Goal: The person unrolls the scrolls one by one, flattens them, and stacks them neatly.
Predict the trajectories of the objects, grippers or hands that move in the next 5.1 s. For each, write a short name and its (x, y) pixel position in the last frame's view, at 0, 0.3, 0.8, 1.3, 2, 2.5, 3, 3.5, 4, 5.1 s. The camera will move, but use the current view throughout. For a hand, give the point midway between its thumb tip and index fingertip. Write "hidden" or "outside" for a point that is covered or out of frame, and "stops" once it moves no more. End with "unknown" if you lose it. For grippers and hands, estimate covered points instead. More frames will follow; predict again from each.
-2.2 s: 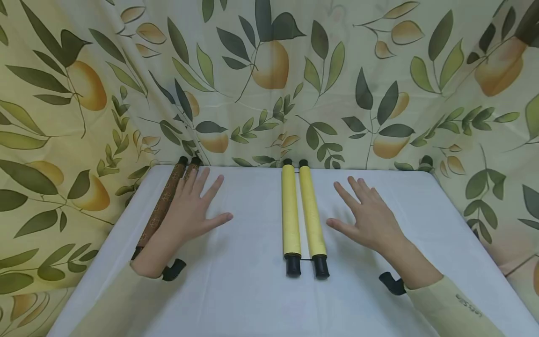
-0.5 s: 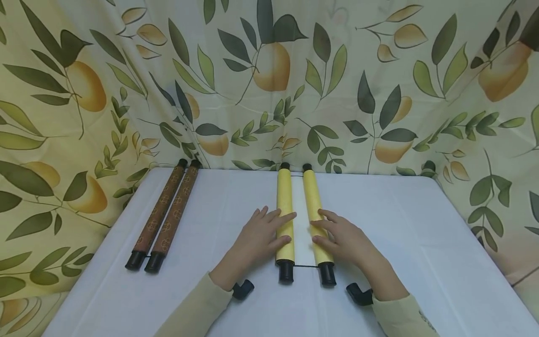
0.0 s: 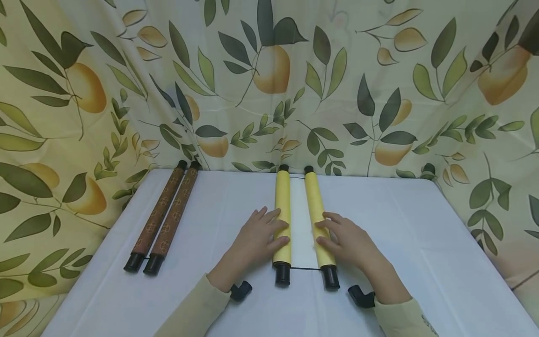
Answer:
left hand: (298, 232) (295, 231) (290, 231) (288, 230) (283, 228) (273, 228) (264, 233) (259, 234) (255, 232) (249, 238)
right hand: (327, 233) (326, 233) (328, 233) (330, 232) (336, 232) (340, 235) (345, 240) (351, 241) (354, 241) (360, 242)

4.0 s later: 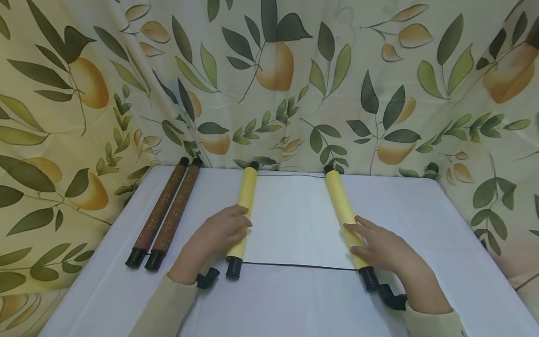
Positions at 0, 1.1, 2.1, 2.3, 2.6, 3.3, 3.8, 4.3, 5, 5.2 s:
left hand: (256, 229) (251, 236) (241, 233) (238, 231) (236, 235) (228, 232) stops
right hand: (356, 239) (362, 240) (372, 239) (373, 240) (374, 242) (379, 239) (384, 238) (391, 238) (401, 241) (400, 242)

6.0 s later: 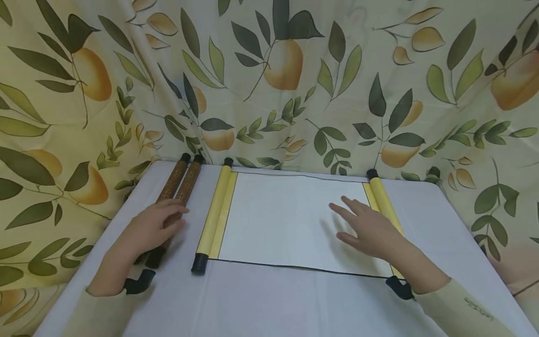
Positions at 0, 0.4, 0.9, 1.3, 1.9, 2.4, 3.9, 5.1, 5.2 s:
brown patterned scroll: (171, 204) (171, 204) (172, 204) (173, 204) (173, 209) (187, 204) (279, 186) (287, 191) (286, 191)
left hand: (196, 218) (166, 212) (172, 212) (174, 209) (175, 211) (191, 202) (288, 184) (286, 181) (284, 181)
right hand: (344, 220) (269, 212) (198, 206) (180, 212) (175, 214) (195, 210) (291, 197) (304, 194) (303, 194)

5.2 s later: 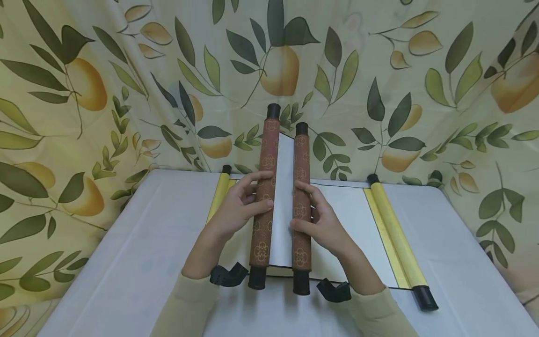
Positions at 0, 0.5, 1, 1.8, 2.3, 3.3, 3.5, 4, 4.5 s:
brown patterned scroll: (284, 198) (283, 199) (282, 199) (277, 199) (275, 198) (271, 198) (269, 197) stops
left hand: (282, 188) (277, 186) (273, 184) (263, 179) (258, 176) (251, 173) (249, 172) (242, 171) (236, 169)

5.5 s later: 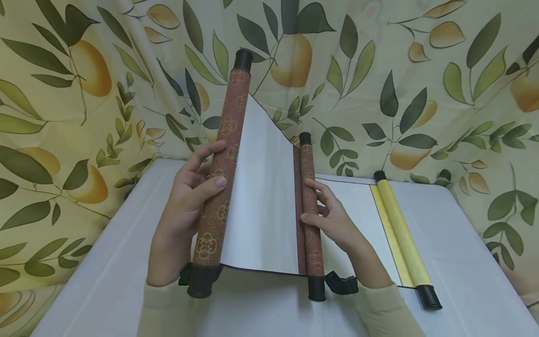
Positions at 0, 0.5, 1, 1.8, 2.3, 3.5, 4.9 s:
brown patterned scroll: (268, 196) (267, 197) (277, 203) (297, 210) (297, 219) (293, 222) (287, 221)
left hand: (233, 162) (234, 163) (243, 169) (260, 200) (258, 216) (246, 223) (232, 222)
right hand: (312, 198) (311, 198) (330, 203) (363, 200) (362, 203) (364, 207) (366, 208)

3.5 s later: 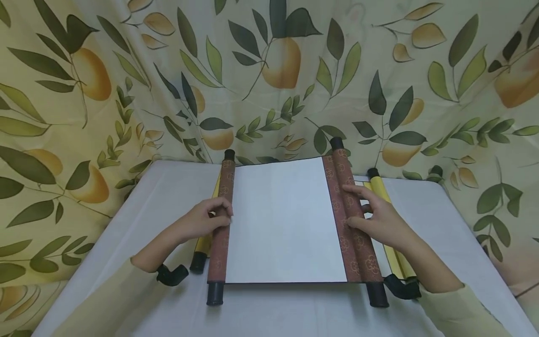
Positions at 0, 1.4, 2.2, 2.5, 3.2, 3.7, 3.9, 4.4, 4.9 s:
brown patterned scroll: (286, 217) (280, 217) (277, 217) (275, 217) (273, 218) stops
left hand: (241, 219) (227, 219) (220, 219) (217, 219) (211, 216) (207, 215) (206, 215) (201, 217) (200, 218)

